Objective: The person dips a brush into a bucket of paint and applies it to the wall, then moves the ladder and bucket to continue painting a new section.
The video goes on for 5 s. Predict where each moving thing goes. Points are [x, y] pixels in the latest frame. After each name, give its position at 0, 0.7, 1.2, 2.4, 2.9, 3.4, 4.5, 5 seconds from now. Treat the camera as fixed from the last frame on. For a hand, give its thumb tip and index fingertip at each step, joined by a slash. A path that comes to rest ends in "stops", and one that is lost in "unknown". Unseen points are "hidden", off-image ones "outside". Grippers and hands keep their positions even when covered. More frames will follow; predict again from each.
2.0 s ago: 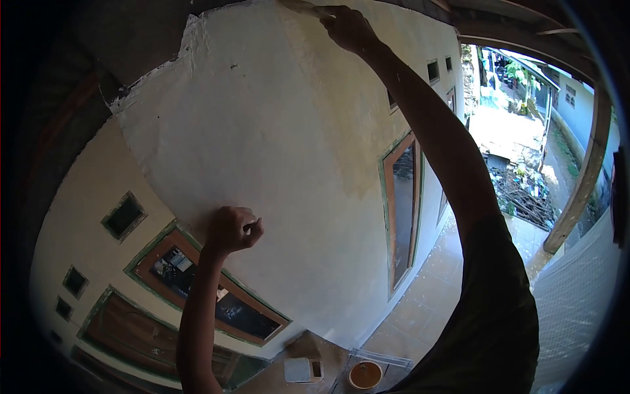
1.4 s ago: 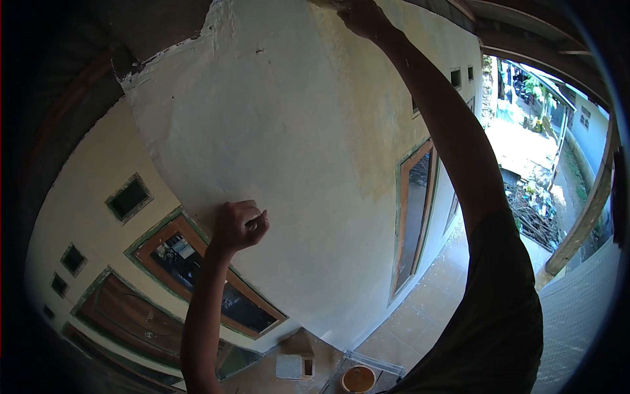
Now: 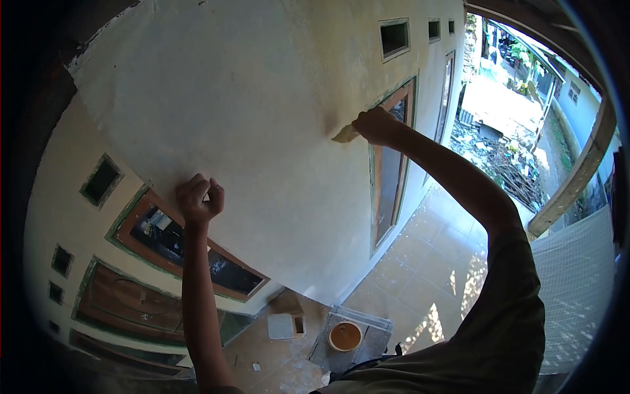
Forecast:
wide paintbrush: [346, 134] [322, 61] hidden [352, 151] [316, 39] hidden [345, 154] [302, 6]
right hand: [367, 132]/[363, 129] [346, 59]/[339, 51] outside [370, 153]/[367, 150] [336, 32]/[327, 24] outside [366, 157]/[359, 152] [328, 2]/outside

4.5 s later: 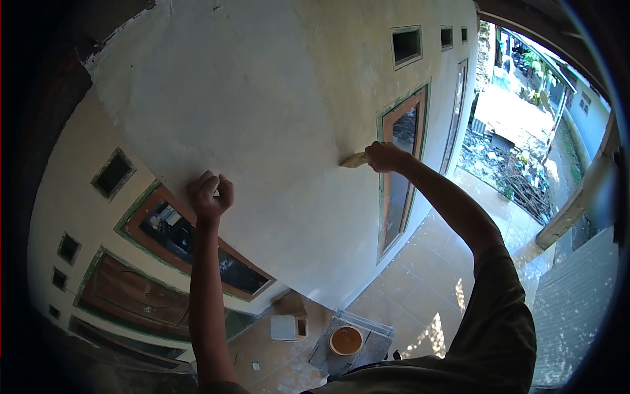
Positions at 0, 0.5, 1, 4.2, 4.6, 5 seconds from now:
wide paintbrush: [354, 160] [314, 14] hidden [360, 323] [356, 333] [358, 332]
left hand: [219, 174]/[213, 191] [219, 174]/[215, 191] [220, 175]/[215, 192] [224, 254]/[221, 240] [302, 332]/[296, 328] [318, 354]/[312, 353]
right hand: [374, 163]/[368, 158] [339, 10]/[331, 3] outside [366, 334]/[369, 332] [362, 345]/[366, 340] [362, 345]/[366, 339]

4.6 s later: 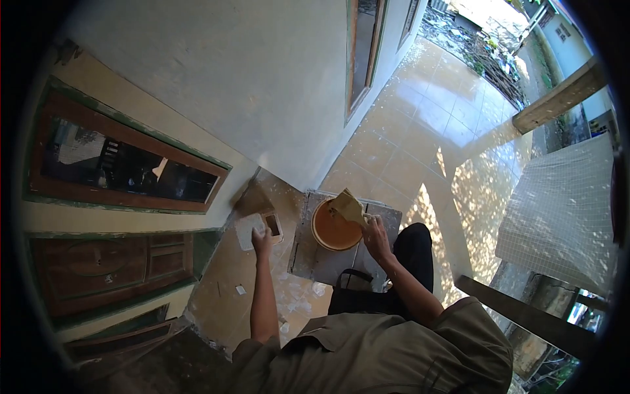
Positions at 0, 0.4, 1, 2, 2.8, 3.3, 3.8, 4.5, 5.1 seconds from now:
wide paintbrush: [349, 208] [352, 205] [360, 204] [360, 204] [360, 204] [360, 204] [363, 185] [362, 189] [362, 197]
orange paint bucket: [337, 226] [337, 226] [337, 226] [337, 226] [337, 226] [337, 226] [343, 205] [344, 207] [344, 214]
wooden platform stepladder: [343, 250] [343, 250] [343, 250] [343, 250] [343, 250] [350, 250] [347, 232] stops
left hand: [267, 229]/[258, 226] [299, 257]/[290, 257] [305, 248]/[295, 250] [312, 246]/[294, 249] [319, 262]/[299, 259] [322, 270]/[305, 267] [300, 260]/[291, 257] [296, 261]/[294, 255] [296, 262]/[289, 255]
right hand: [363, 228]/[367, 217] [363, 227]/[367, 215] [395, 217]/[397, 215] [393, 228]/[397, 216] [395, 234]/[396, 220] [399, 243]/[397, 229] [405, 225]/[405, 212] [405, 229]/[405, 214] [402, 231]/[403, 225]

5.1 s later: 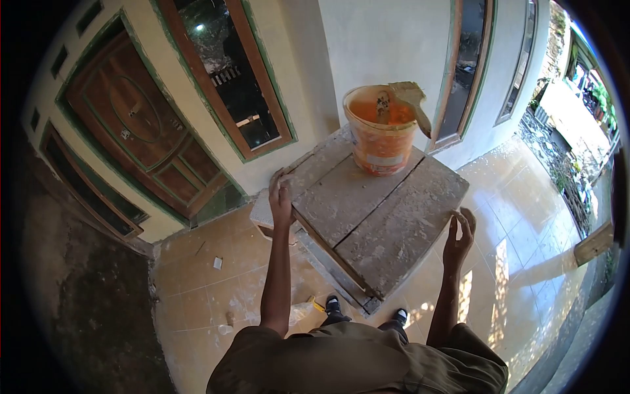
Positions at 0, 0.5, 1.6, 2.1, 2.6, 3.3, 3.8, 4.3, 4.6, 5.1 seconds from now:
wide paintbrush: [412, 100] [412, 100] [403, 101] [401, 100] [404, 98] [401, 98] [407, 97] [413, 101] [422, 101] [429, 99]
orange paint bucket: [382, 130] [382, 130] [374, 130] [374, 130] [377, 129] [378, 129] [386, 124] [388, 125] [392, 125] [399, 122]
wooden platform stepladder: [368, 212] [368, 212] [374, 217] [378, 214] [383, 212] [390, 209] [394, 202] [394, 200] [395, 198] [397, 195]
left hand: [283, 185]/[282, 173] [305, 215]/[289, 203] [309, 225]/[304, 215] [310, 225]/[315, 216] [318, 226]/[312, 212] [327, 231]/[323, 219] [325, 215]/[319, 202] [320, 132]/[309, 127] [349, 125]/[349, 137] [364, 116]/[366, 128]
right hand: [452, 219]/[455, 209] [455, 217]/[459, 201] [458, 182]/[451, 178] [458, 181]/[452, 177] [461, 177]/[454, 178] [466, 167]/[461, 174] [473, 175]/[466, 168] [463, 218]/[462, 214] [445, 219]/[453, 218] [449, 219]/[457, 213]

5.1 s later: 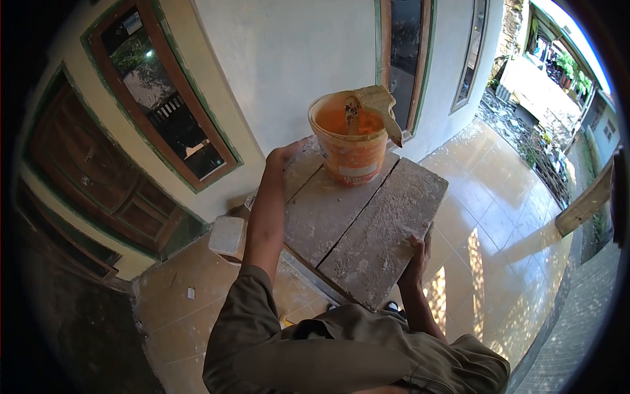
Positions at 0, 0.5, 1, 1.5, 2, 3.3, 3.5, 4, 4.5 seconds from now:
orange paint bucket: [350, 137] [344, 135] [344, 136] [364, 131] stops
wooden platform stepladder: [358, 217] [356, 213] [357, 212] [371, 220] [368, 211] stops
left hand: [312, 134]/[317, 146] [304, 133]/[302, 139] [307, 137]/[305, 147] [305, 190]/[280, 177] [313, 187]/[284, 175] [318, 178]/[295, 162] [313, 181]/[293, 163] [315, 188]/[288, 176] [318, 109]/[317, 124]
right hand: [417, 239]/[426, 228] [423, 230]/[421, 218] [419, 228]/[425, 216] [427, 158]/[432, 140] [417, 156]/[415, 154] [426, 164]/[425, 147] [423, 174]/[421, 157] [408, 188]/[415, 173] [410, 128]/[415, 144]

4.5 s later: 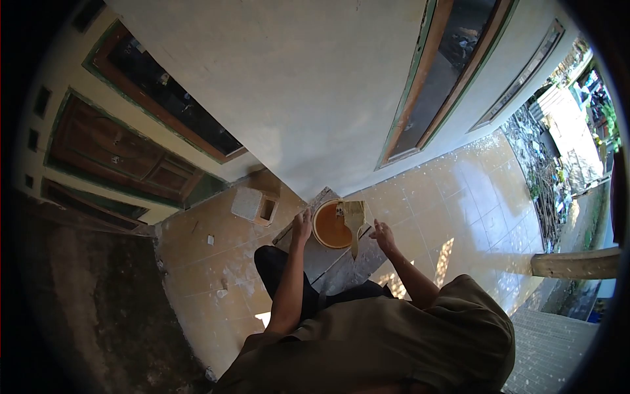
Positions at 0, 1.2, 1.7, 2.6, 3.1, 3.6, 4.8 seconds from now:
wide paintbrush: [354, 219] [335, 224] [333, 225] [337, 227] [354, 225] [352, 223] [362, 230]
left hand: [308, 209]/[308, 210] [317, 219]/[308, 222] stops
right hand: [371, 223]/[375, 228] [334, 228]/[339, 226] [331, 232]/[336, 232] [343, 230]/[344, 233] [374, 245]/[372, 240] [370, 244]/[370, 240] [377, 250]/[379, 245]

